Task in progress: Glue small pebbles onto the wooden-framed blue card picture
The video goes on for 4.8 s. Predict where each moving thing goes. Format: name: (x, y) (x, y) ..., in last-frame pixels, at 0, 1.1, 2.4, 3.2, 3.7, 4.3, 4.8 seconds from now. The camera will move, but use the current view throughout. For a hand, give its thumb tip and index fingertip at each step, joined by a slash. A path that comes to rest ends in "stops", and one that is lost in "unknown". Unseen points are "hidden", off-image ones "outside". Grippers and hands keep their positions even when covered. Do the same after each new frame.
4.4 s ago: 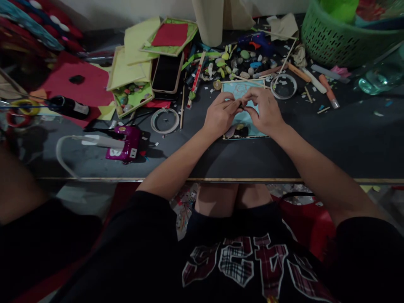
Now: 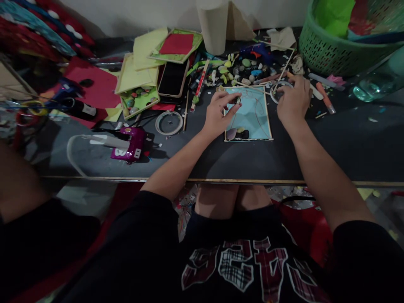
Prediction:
small dark pebble: (239, 100) (235, 101) (235, 123) (236, 125) stops
left hand: (239, 106)/(240, 95) (235, 107)/(238, 104) (233, 127)/(236, 125) (232, 127)/(238, 125) (231, 124)/(237, 130) (237, 127)/(234, 128) (220, 92)/(218, 92)
right hand: (278, 88)/(268, 91) (240, 117)/(234, 93) (237, 125)/(235, 123) (241, 114)/(240, 117) (241, 114)/(241, 118) (243, 109)/(243, 113) (253, 103)/(249, 105)

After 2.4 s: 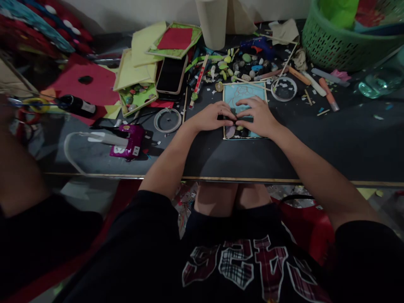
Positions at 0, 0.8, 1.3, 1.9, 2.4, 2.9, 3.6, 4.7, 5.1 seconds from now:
thin white tape roll: (283, 88) (283, 88) (283, 88) (283, 88) (283, 88) (283, 88) (282, 79) (249, 86) (242, 81)
left hand: (233, 125)/(236, 123) (232, 124)/(238, 123) (231, 121)/(237, 128) (236, 125)/(234, 126) (219, 88)/(218, 89) (197, 78)/(215, 78) (146, 118)/(147, 111) (249, 103)/(246, 96) (242, 100)/(246, 91)
right hand: (236, 123)/(235, 120) (241, 112)/(240, 114) (241, 112)/(241, 115) (243, 106)/(243, 110) (253, 100)/(249, 102) (274, 102)/(276, 94) (271, 93)/(269, 87) (251, 97)/(248, 97) (247, 103)/(244, 90)

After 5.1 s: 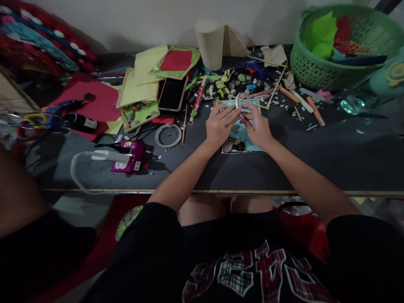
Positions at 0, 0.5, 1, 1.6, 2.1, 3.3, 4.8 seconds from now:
thin white tape roll: (237, 102) (241, 107) (241, 118) (263, 109) (274, 108) stops
left hand: (237, 117)/(241, 108) (245, 122)/(241, 117) (242, 123)/(240, 120) (232, 114)/(237, 111) (235, 112)/(234, 100) (243, 121)/(236, 114) (243, 125)/(239, 111)
right hand: (242, 119)/(239, 107) (246, 119)/(241, 117) (244, 123)/(245, 126) (251, 110)/(253, 104) (246, 111)/(248, 112) (244, 120)/(243, 101) (244, 121)/(246, 98)

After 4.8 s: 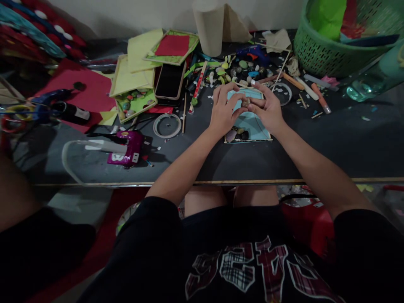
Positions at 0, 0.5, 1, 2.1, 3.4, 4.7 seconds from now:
left hand: (247, 113)/(242, 99) (248, 111)/(242, 104) (245, 104)/(241, 105) (246, 108)/(244, 107) (248, 113)/(244, 110) (248, 110)/(244, 106)

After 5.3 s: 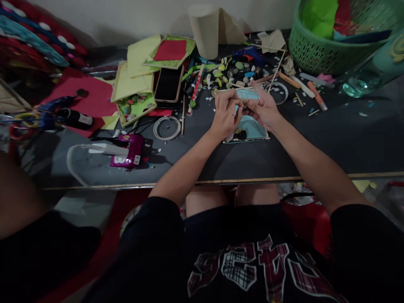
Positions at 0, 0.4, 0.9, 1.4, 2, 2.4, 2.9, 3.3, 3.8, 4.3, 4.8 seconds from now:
small tan pebble: (244, 104) (254, 97) (252, 98) (254, 96) (254, 97) (254, 97) (254, 98) (254, 97) (246, 99) (241, 99) (241, 99)
left hand: (243, 109)/(241, 107) (224, 95)/(231, 97) (232, 98)/(229, 97) (239, 106)/(238, 106) (222, 88)/(227, 101) (231, 97)/(228, 101) (213, 90)/(208, 91) (204, 85)/(203, 81) (249, 113)/(246, 97) (239, 103)/(244, 93) (242, 106)/(243, 94)
right hand: (246, 102)/(245, 80) (253, 93)/(265, 70) (247, 100)/(261, 72) (251, 97)/(265, 71) (252, 97)/(265, 70) (250, 96)/(265, 70) (250, 97)/(264, 71) (251, 97)/(264, 72) (249, 100)/(249, 77) (248, 98)/(251, 78) (243, 101)/(242, 102)

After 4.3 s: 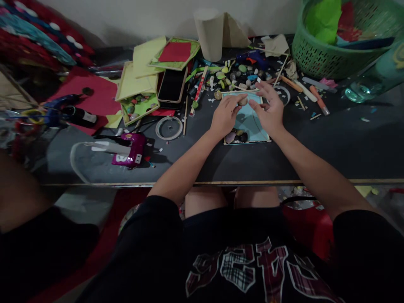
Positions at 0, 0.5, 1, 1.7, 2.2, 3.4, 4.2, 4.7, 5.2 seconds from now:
small tan pebble: (243, 101) (242, 101) (242, 102) (243, 104) (243, 105) (247, 102) (243, 110) stops
left hand: (241, 105)/(246, 96) (244, 108)/(245, 96) (244, 109)/(243, 96) (244, 112)/(245, 100) (243, 110)/(247, 101) (246, 110)/(242, 108) (243, 110)/(240, 113) stops
right hand: (250, 101)/(253, 81) (245, 104)/(243, 104) (244, 104)/(244, 104) (246, 105)/(246, 108) (244, 106)/(249, 102) (244, 112)/(243, 101) (241, 117)/(239, 109) (239, 117)/(240, 113) (239, 117)/(242, 117)

